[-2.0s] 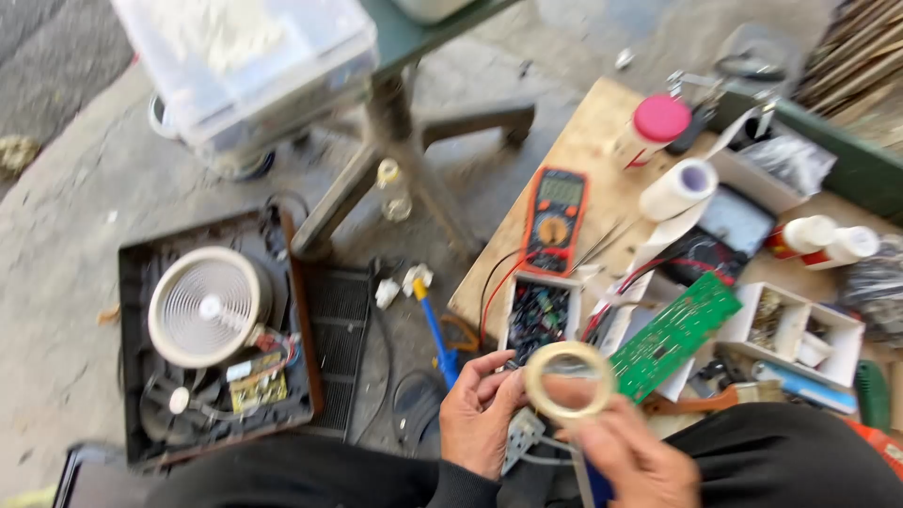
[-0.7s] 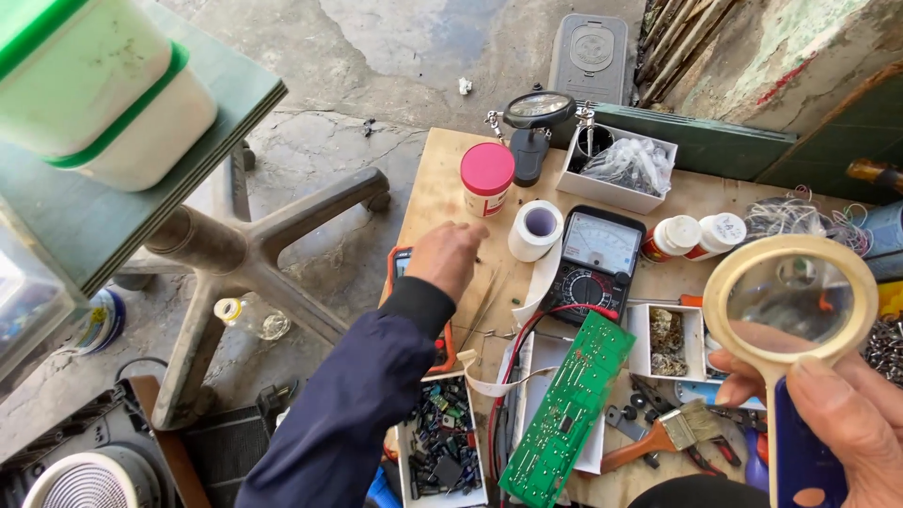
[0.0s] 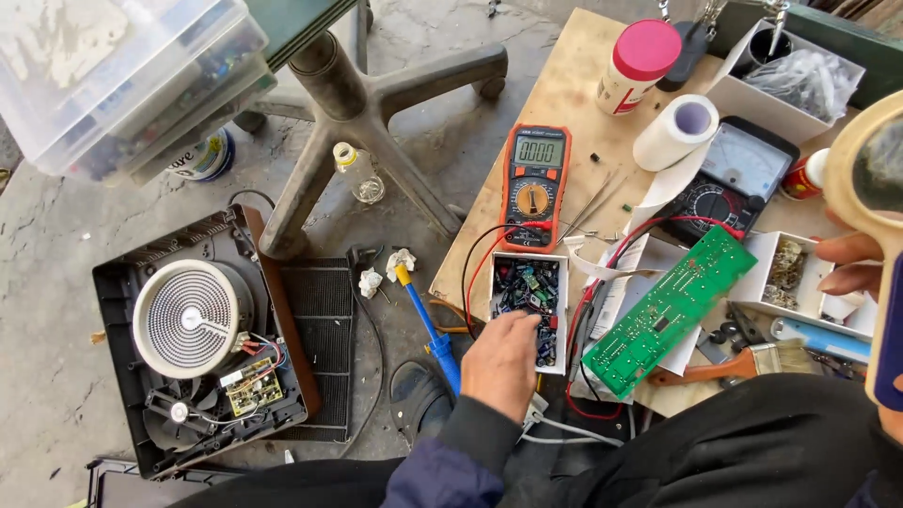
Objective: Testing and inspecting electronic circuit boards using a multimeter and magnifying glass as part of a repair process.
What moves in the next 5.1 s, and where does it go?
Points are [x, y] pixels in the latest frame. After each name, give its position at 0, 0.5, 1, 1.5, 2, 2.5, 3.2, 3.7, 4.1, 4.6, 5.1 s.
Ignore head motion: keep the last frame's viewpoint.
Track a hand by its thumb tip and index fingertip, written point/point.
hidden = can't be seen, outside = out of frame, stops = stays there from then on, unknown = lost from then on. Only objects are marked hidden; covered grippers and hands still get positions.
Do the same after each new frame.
magnifying glass with cream rim and blue handle: [886, 233] [865, 246] [860, 258] [865, 254] [849, 256] [591, 360] [530, 379] [533, 378] [528, 381] stops
left hand: [531, 337]/[535, 317] [511, 326]/[509, 329] [543, 290]/[543, 269] [528, 298]/[524, 297] [512, 334]/[514, 316] [515, 338]/[521, 311] [510, 336]/[522, 311] [513, 336]/[525, 314] [510, 333]/[515, 304] [502, 334]/[514, 318] [503, 334]/[516, 322]
right hand: [888, 358]/[857, 215] [868, 260]/[809, 246] [859, 259]/[806, 248] [878, 259]/[830, 234] [849, 265]/[796, 256] [597, 374]/[578, 369] [539, 389]/[516, 387] [542, 387]/[524, 410] [535, 391]/[511, 383] [534, 394]/[516, 401] [534, 393]/[518, 409]

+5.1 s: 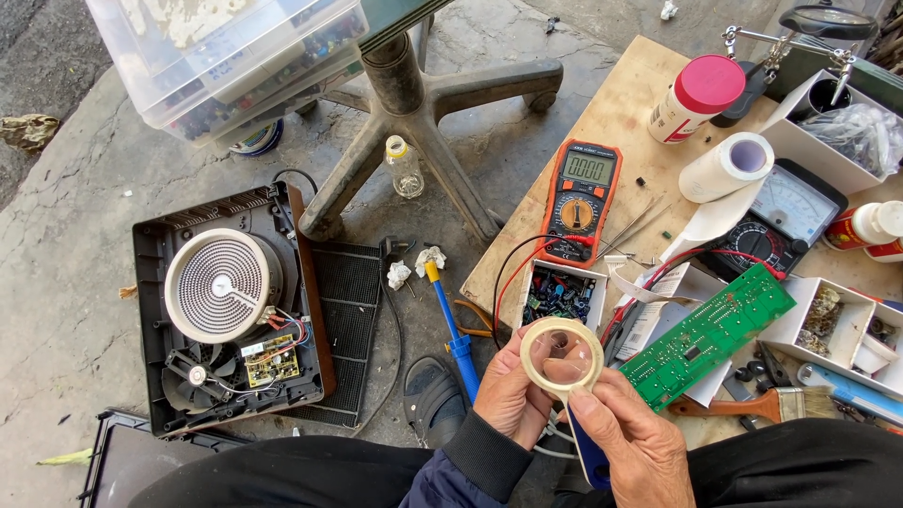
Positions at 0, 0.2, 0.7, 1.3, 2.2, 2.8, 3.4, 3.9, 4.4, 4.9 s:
magnifying glass with cream rim and blue handle: [569, 388] [569, 389] [568, 389] [569, 389] [712, 353] [712, 357] [709, 359] [706, 359] [699, 359] [699, 361]
left hand: [545, 338]/[556, 328] [545, 336]/[563, 327] [544, 337]/[555, 326] [544, 340]/[555, 327] [551, 351]/[552, 336] [570, 323]/[559, 312] [583, 300]/[580, 293] [589, 305]/[590, 284] [585, 307]/[584, 293] [576, 301]/[576, 295]
right hand: [577, 397]/[556, 412] [577, 398]/[556, 412] [578, 398]/[558, 415] [576, 398]/[557, 417] [722, 359]/[691, 344] [721, 358]/[682, 355] [719, 361]/[682, 356] [714, 362]/[681, 356] [706, 359]/[674, 357] [705, 363]/[673, 359]

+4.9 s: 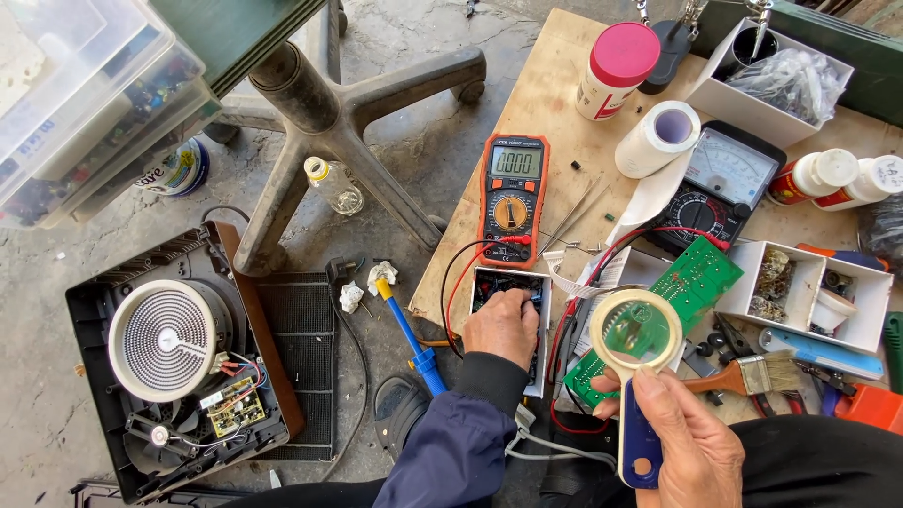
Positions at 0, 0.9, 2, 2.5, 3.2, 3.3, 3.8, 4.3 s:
magnifying glass with cream rim and blue handle: [636, 368] [590, 380] [578, 381] [576, 380] [570, 381] [571, 381] [571, 379] [526, 413]
small blue capacitor: hidden [509, 345] [523, 360] [521, 359] [510, 355] [511, 355] [512, 357] [521, 369]
left hand: [526, 305]/[527, 297] [509, 354]/[509, 359] [507, 367]/[509, 371] [506, 365]/[507, 370] [505, 367]/[506, 371] [506, 367]/[507, 370] [505, 370]/[508, 376] [510, 377]/[504, 377]
right hand: [641, 372]/[613, 367] [596, 389]/[575, 370] [583, 388]/[562, 375] [581, 387]/[561, 371] [574, 392]/[554, 381] [574, 390]/[554, 383] [575, 387]/[551, 386] [531, 417]/[504, 413]

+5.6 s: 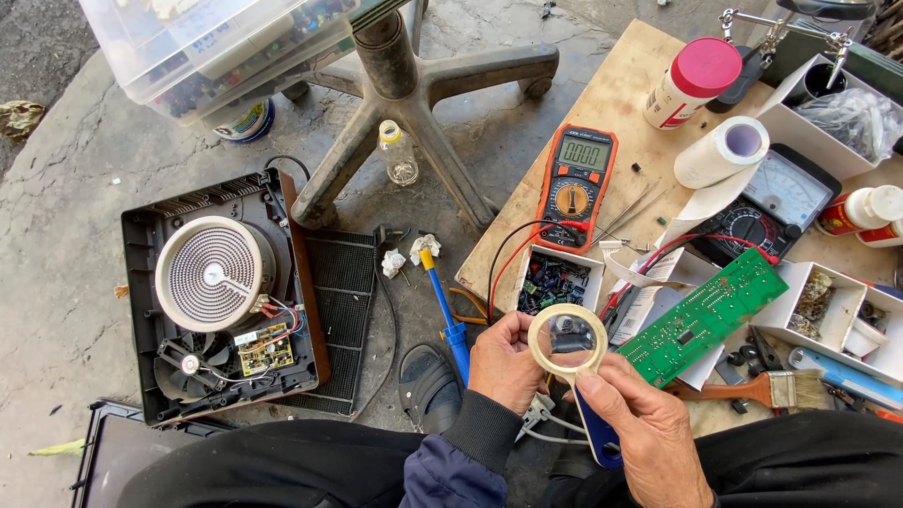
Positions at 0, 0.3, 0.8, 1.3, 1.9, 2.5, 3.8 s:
magnifying glass with cream rim and blue handle: [578, 373] [578, 373] [578, 372] [578, 372] [578, 371] [580, 372] [623, 382]
left hand: [560, 331]/[550, 341] [560, 335]/[550, 340] [557, 330]/[550, 340] [555, 342]/[550, 341] [554, 335]/[549, 341] [560, 341]/[550, 340] [557, 410]/[553, 405]
right hand: [580, 379]/[554, 364] [579, 381]/[553, 364] [580, 380]/[555, 362] [581, 380]/[556, 364] [581, 379]/[556, 363] [583, 379]/[557, 371] [593, 391]/[587, 397]

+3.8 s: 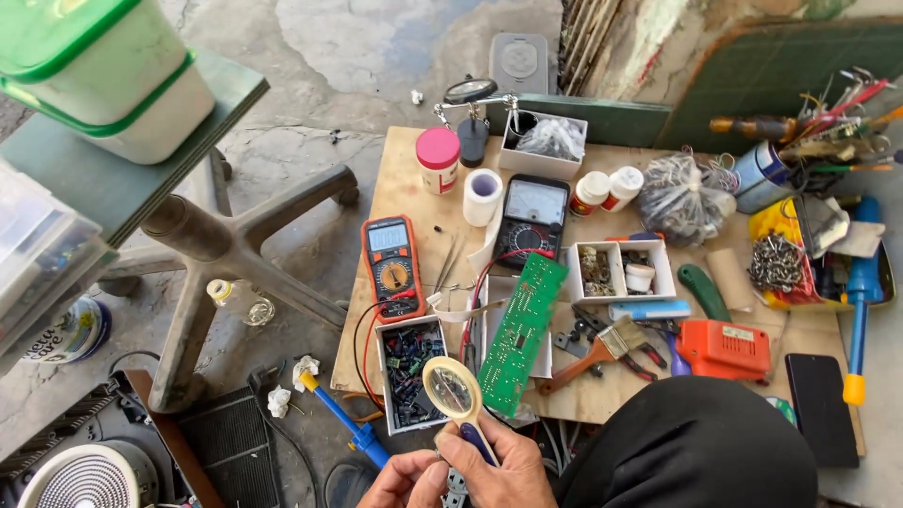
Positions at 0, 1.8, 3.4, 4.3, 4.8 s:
magnifying glass with cream rim and blue handle: [464, 413] [616, 394] hidden hidden [678, 387]
green circuit board: [521, 334] [521, 334] [521, 334] [495, 320] [513, 357]
left hand: [445, 465]/[443, 461] [537, 412]/[537, 404] [559, 306]/[552, 306] [583, 297]/[575, 298] [434, 406]/[438, 401]
right hand: [442, 435]/[444, 442] [604, 408]/[583, 395] unknown

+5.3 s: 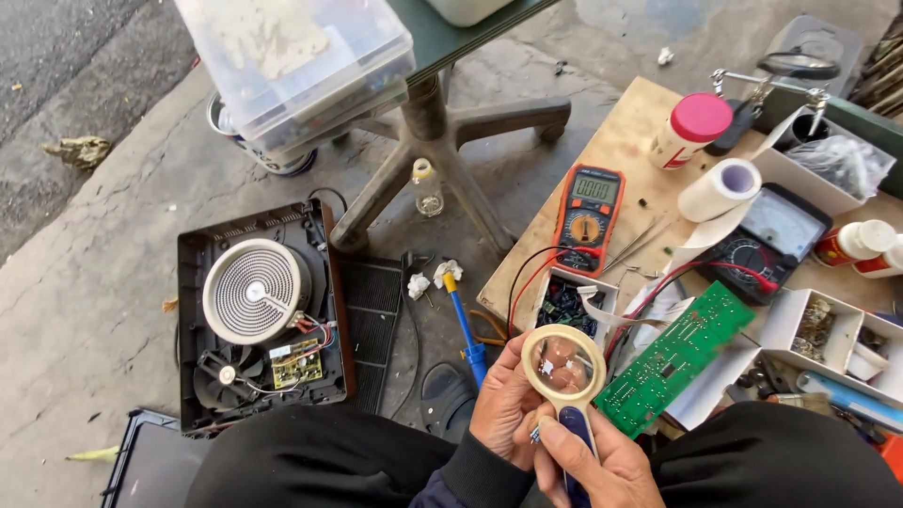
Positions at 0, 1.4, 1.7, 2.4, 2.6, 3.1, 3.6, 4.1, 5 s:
magnifying glass with cream rim and blue handle: [570, 399] [573, 388] [570, 393] [570, 396] [570, 397] [569, 399] [571, 400] [575, 398] outside
small blue capacitor: [536, 435] [546, 425] [545, 431] [544, 440] [543, 440] [543, 441] [542, 441] [545, 439] [901, 287]
left hand: [536, 353]/[539, 338] [548, 351]/[549, 338] [550, 352]/[554, 339] [558, 360]/[558, 330] [558, 358]/[558, 330] [558, 360]/[559, 329] [557, 361]/[559, 330] [560, 357]/[560, 332] [634, 224]/[642, 226]
right hand: [545, 424]/[526, 430] [555, 410]/[534, 414] [555, 414]/[532, 416] [554, 421]/[534, 420] [555, 423]/[534, 418] [554, 424]/[533, 416] [554, 426]/[533, 418] [558, 424]/[536, 418] outside/[900, 281]

